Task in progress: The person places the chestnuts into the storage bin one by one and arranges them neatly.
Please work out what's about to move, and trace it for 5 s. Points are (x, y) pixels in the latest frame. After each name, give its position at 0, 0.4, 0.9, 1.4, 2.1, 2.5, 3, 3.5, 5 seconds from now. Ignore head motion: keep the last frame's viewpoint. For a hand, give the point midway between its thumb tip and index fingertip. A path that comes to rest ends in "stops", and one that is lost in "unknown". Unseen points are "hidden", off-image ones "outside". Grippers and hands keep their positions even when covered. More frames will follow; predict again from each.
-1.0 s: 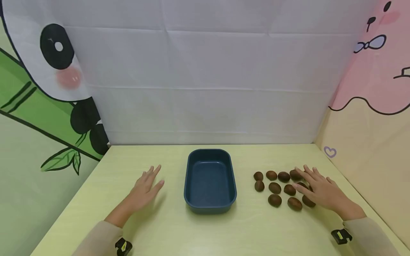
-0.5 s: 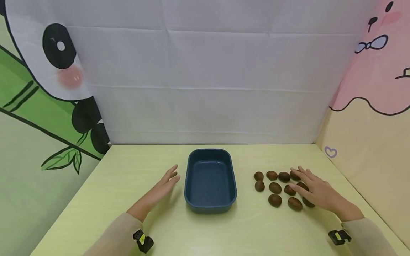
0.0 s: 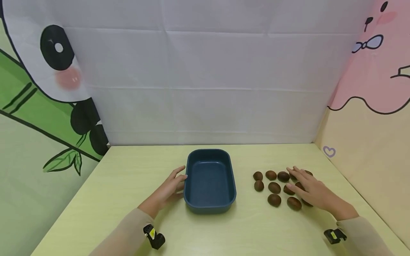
brown chestnut: (258, 176) (258, 176) (258, 176) (258, 175) (255, 170) (243, 161) (215, 151) (198, 154) (200, 165)
right hand: (281, 176) (272, 174) (256, 170) (250, 173) (247, 169) (235, 161) (208, 151) (191, 154) (196, 156)

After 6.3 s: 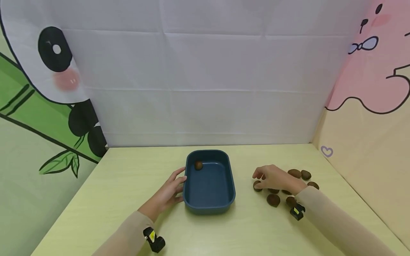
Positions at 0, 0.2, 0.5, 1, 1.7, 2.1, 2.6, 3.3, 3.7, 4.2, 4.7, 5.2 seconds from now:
brown chestnut: (258, 186) (257, 186) (258, 186) (257, 180) (243, 165) (224, 161) (205, 163) (198, 169) (199, 173) stops
right hand: (248, 181) (249, 186) (248, 186) (248, 179) (234, 167) (215, 163) (196, 164) (191, 170) (192, 173) (191, 172) (195, 168) (208, 166)

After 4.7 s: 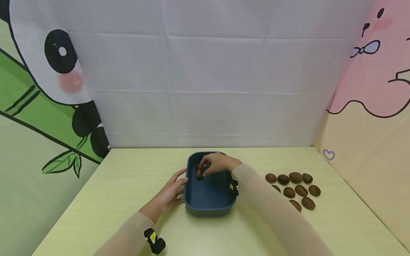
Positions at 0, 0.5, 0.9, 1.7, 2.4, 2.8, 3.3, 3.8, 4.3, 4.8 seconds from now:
brown chestnut: (271, 178) (271, 178) (271, 178) (270, 178) (270, 178) (267, 172) (251, 165) (228, 162) (206, 165) (201, 177)
right hand: (196, 170) (209, 167) (229, 169) (261, 175) (262, 178) (259, 173) (244, 167) (221, 164) (199, 167) (194, 177)

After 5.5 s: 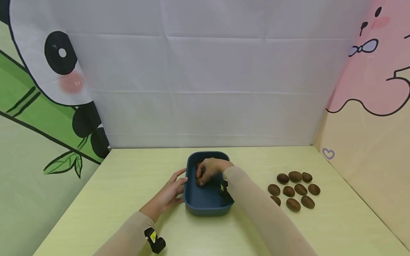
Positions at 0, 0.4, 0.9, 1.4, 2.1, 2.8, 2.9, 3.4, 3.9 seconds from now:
brown chestnut: (274, 190) (274, 190) (274, 190) (274, 190) (274, 190) (273, 190) (273, 190) (272, 189) (263, 179)
right hand: (194, 181) (194, 180) (194, 176) (205, 170) (236, 175) (264, 188) (264, 189) (265, 189) (255, 179)

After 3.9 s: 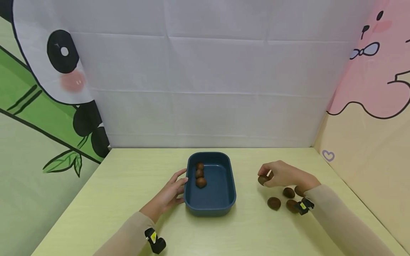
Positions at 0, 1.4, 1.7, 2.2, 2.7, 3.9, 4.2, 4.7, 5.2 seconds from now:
brown chestnut: (263, 180) (203, 191) (199, 193) stops
brown chestnut: (274, 203) (274, 203) (274, 203) (274, 203) (274, 203) (274, 203) (274, 203) (273, 203) (260, 191)
right hand: (256, 180) (196, 190) (193, 191) (193, 191) (204, 186) (263, 200) (264, 203) (263, 203) (252, 192)

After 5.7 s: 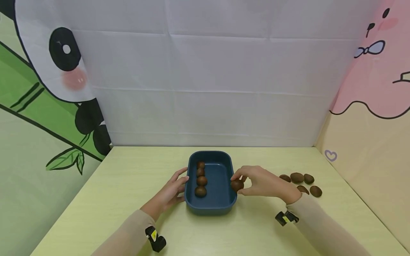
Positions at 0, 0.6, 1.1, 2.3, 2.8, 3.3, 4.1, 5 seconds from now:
brown chestnut: (237, 185) (209, 198) (201, 201) stops
dark brown chestnut: (285, 178) (285, 178) (285, 178) (285, 178) (285, 178) (285, 178) (283, 179) (261, 165)
right hand: (229, 186) (202, 199) (194, 202) (215, 186) (243, 177) (271, 175) (274, 179) (253, 166)

